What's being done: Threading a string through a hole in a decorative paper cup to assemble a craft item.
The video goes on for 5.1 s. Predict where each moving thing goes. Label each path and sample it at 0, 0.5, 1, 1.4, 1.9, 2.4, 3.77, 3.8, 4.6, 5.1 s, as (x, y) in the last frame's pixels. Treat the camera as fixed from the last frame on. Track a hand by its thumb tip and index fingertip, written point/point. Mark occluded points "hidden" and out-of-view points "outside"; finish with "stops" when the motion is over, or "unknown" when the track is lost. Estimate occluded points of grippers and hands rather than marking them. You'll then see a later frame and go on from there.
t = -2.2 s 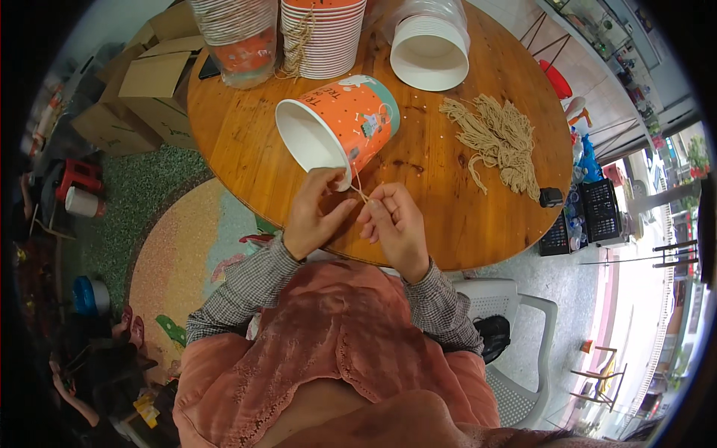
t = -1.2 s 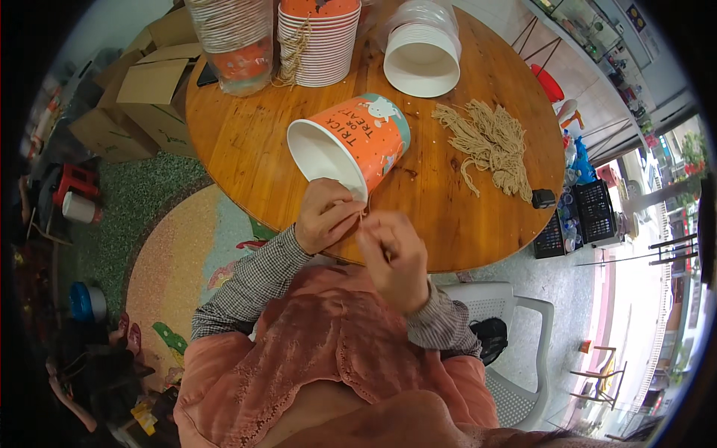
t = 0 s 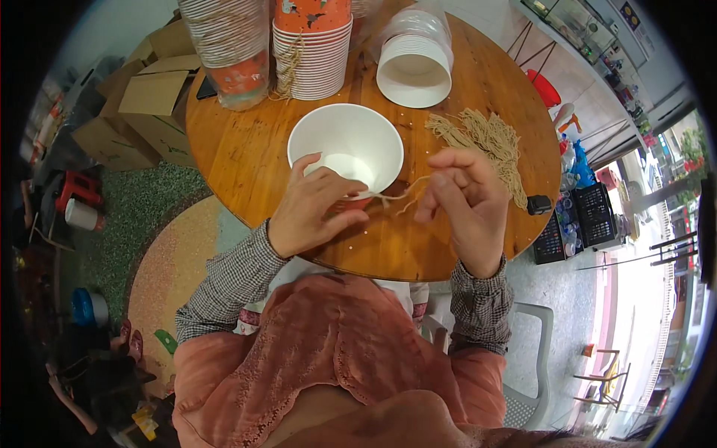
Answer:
orange Halloween paper cup: (346, 155) (353, 153) (381, 174) (363, 157) (363, 157) (363, 157) (371, 136) (370, 135) (368, 156) (377, 163)
piece of tan twine: (412, 186) (394, 187) (433, 155) (362, 165) (347, 184) (352, 202) (422, 119) (422, 118) (419, 162) (402, 148)
left hand: (356, 210)/(365, 186) (385, 204)/(384, 197) (333, 193)/(336, 188) (382, 206)/(394, 188) (365, 230)/(366, 223) (333, 204)/(342, 224) (352, 215)/(365, 198) (353, 212)/(366, 194) (341, 199)/(355, 173) (347, 175)/(362, 166)
right hand: (437, 173)/(433, 158) (412, 167)/(406, 152) (508, 137)/(493, 122) (421, 156)/(408, 143) (420, 201)/(412, 185) (381, 224)/(378, 219) (521, 113)/(514, 108) (523, 115)/(516, 110) (501, 154)/(495, 150) (367, 231)/(370, 228)

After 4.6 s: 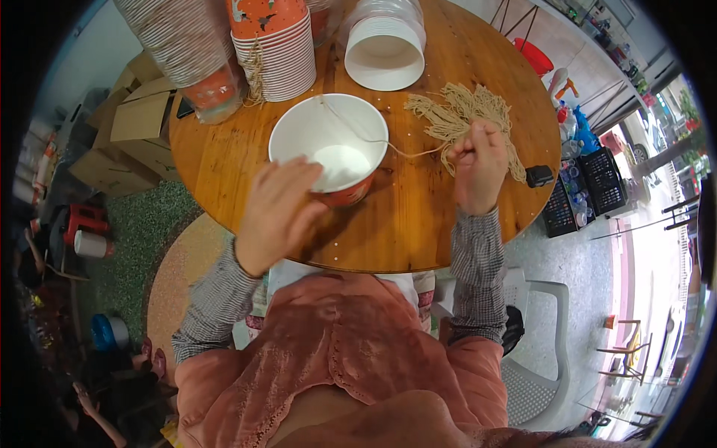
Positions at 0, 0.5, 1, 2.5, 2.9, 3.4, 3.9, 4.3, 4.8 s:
orange Halloween paper cup: (329, 148) (327, 154) (338, 164) (329, 137) (321, 139) (313, 141) (312, 141) (315, 142) (306, 139)
piece of tan twine: (392, 146) (368, 133) (378, 142) (374, 139) (369, 131) (363, 124) (360, 133) (369, 140) (316, 136)
left hand: (310, 196)/(317, 168) (311, 172)/(325, 160) (309, 150)/(330, 139) (335, 167)/(342, 152) (330, 173)/(332, 163) (331, 171)/(333, 158) (334, 182)/(341, 169) (332, 180)/(329, 177) (321, 153)/(318, 146)
right hand: (482, 125)/(474, 122) (342, 226)/(344, 222) (317, 221)/(318, 217) (327, 228)/(329, 227) (355, 183)/(361, 175) (353, 177)/(359, 170) (348, 180)/(354, 173) (386, 160)/(389, 155) (338, 164)/(340, 156)

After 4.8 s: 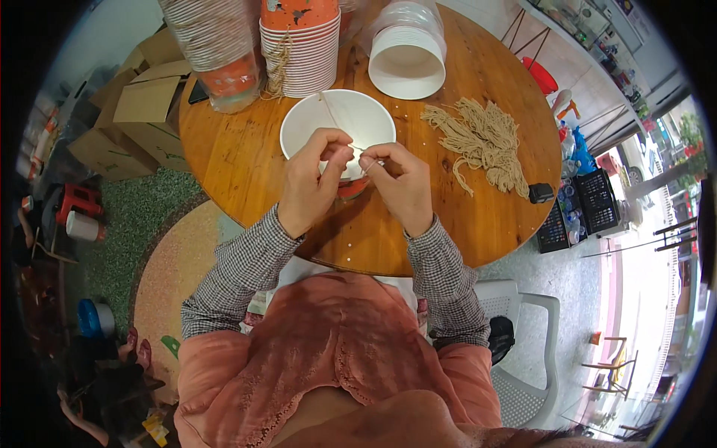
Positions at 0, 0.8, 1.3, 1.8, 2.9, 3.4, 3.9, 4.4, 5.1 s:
piece of tan twine: (345, 137) (357, 141) (392, 126) (394, 129) (362, 140) (347, 132) (356, 141) (361, 151) (359, 154)
left hand: (350, 154)/(348, 146) (375, 173)/(369, 171) (369, 172)/(366, 175) (373, 172)/(369, 176) (369, 168)/(373, 160) (360, 161)/(364, 159) (358, 164)/(362, 158) (359, 173)/(359, 164) (352, 164)/(359, 170)
right hand: (363, 166)/(365, 158) (385, 150)/(385, 153) (418, 164)/(416, 156) (392, 174)/(394, 164) (386, 185)/(387, 178) (378, 165)/(370, 159) (369, 177)/(372, 172) (377, 176)/(378, 170) (366, 176)/(364, 164)

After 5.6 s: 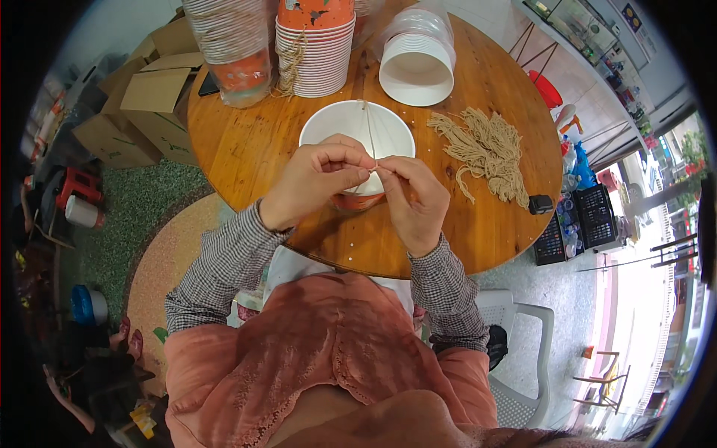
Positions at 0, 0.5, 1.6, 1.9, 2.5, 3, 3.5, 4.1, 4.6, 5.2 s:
orange Halloween paper cup: (357, 151) (357, 151) (357, 151) (357, 151) (366, 154) (364, 170) (373, 161) (391, 123) outside outside
piece of tan twine: (373, 153) (359, 157) (356, 156) (356, 155) (401, 146) (377, 170) (437, 172) (388, 138) outside (306, 21)
left hand: (367, 170)/(369, 168) (342, 181)/(342, 174) (333, 207)/(347, 191) (334, 204)/(350, 188) (350, 176)/(352, 163) (349, 187)/(343, 183) (350, 208)/(355, 201) (341, 142)/(342, 132) (347, 98)/(347, 85) (365, 130)/(365, 129)
right hand: (382, 174)/(384, 162) (370, 173)/(370, 163) (360, 183)/(353, 172) (365, 171)/(358, 163) (365, 168)/(361, 161) (399, 146)/(404, 122) (462, 163)/(459, 157) (403, 197)/(410, 182) outside outside

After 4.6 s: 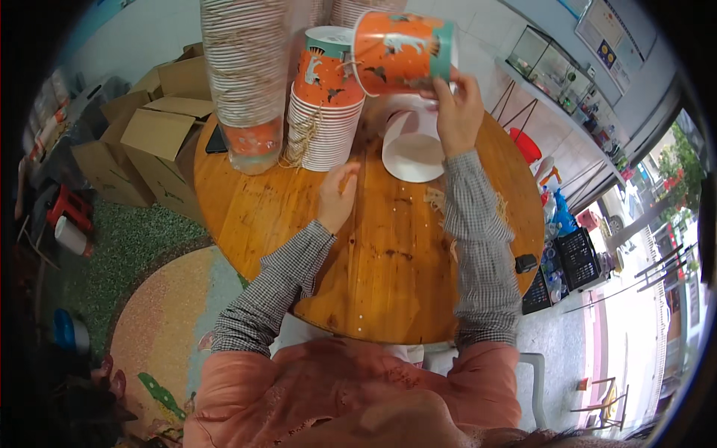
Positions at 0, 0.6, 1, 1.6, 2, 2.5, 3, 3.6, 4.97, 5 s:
orange Halloween paper cup: (403, 54) (339, 53) (335, 67) (330, 75) stops
piece of tan twine: (351, 67) (325, 96) (322, 112) hidden hidden hidden hidden hidden hidden hidden
orange Halloween paper cup: (413, 155) (413, 155) (413, 155) (419, 160) (412, 158) (407, 166) (371, 199) (367, 184) stops
left hand: (358, 178)/(358, 165) (370, 206)/(369, 205) (369, 208)/(368, 205) (382, 165)/(378, 146) (383, 152)/(377, 151) (374, 156)/(374, 162) (329, 164)/(347, 168) (357, 228)/(341, 190) (402, 225)/(399, 232) (402, 223)/(398, 235)
right hand: (440, 80)/(447, 77) (367, 31)/(370, 26) (356, 56)/(355, 45) (442, 172)/(451, 169) (437, 168)/(445, 171) (436, 179)/(440, 174) (444, 192)/(436, 195) (444, 208)/(445, 207) (419, 229)/(422, 227) (418, 230)/(420, 228)

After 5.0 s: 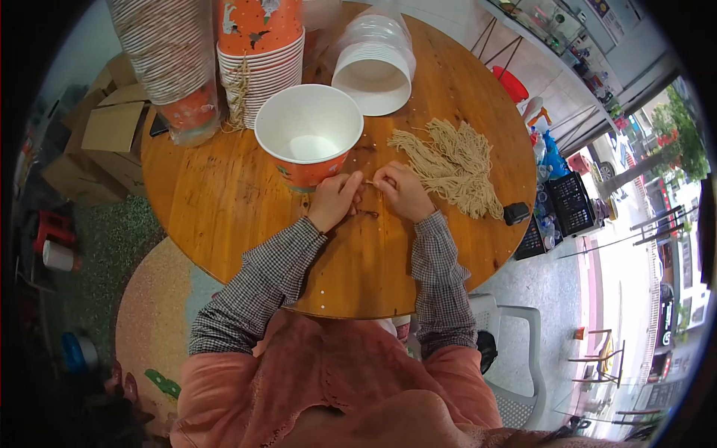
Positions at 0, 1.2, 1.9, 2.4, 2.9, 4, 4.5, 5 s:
orange Halloween paper cup: (309, 136) (309, 136) (309, 136) (309, 136) (309, 136) (309, 136) (316, 147) (321, 232)
piece of tan twine: (372, 181) (435, 183) (420, 176) (430, 189) (433, 191) (431, 195) (437, 183) (426, 211)
left hand: (362, 176)/(361, 189) (362, 181)/(356, 192) (363, 189)/(360, 188) (358, 190)/(358, 192) (362, 184)/(360, 182) (358, 189)/(361, 182) (306, 162)/(307, 152) (274, 246)/(280, 233)
right hand: (384, 181)/(387, 179) (391, 169)/(389, 167) (371, 191)/(374, 188) (367, 196)/(371, 196) (372, 185)/(373, 184) (369, 177)/(369, 181) (397, 156)/(391, 158) (356, 233)/(360, 225)

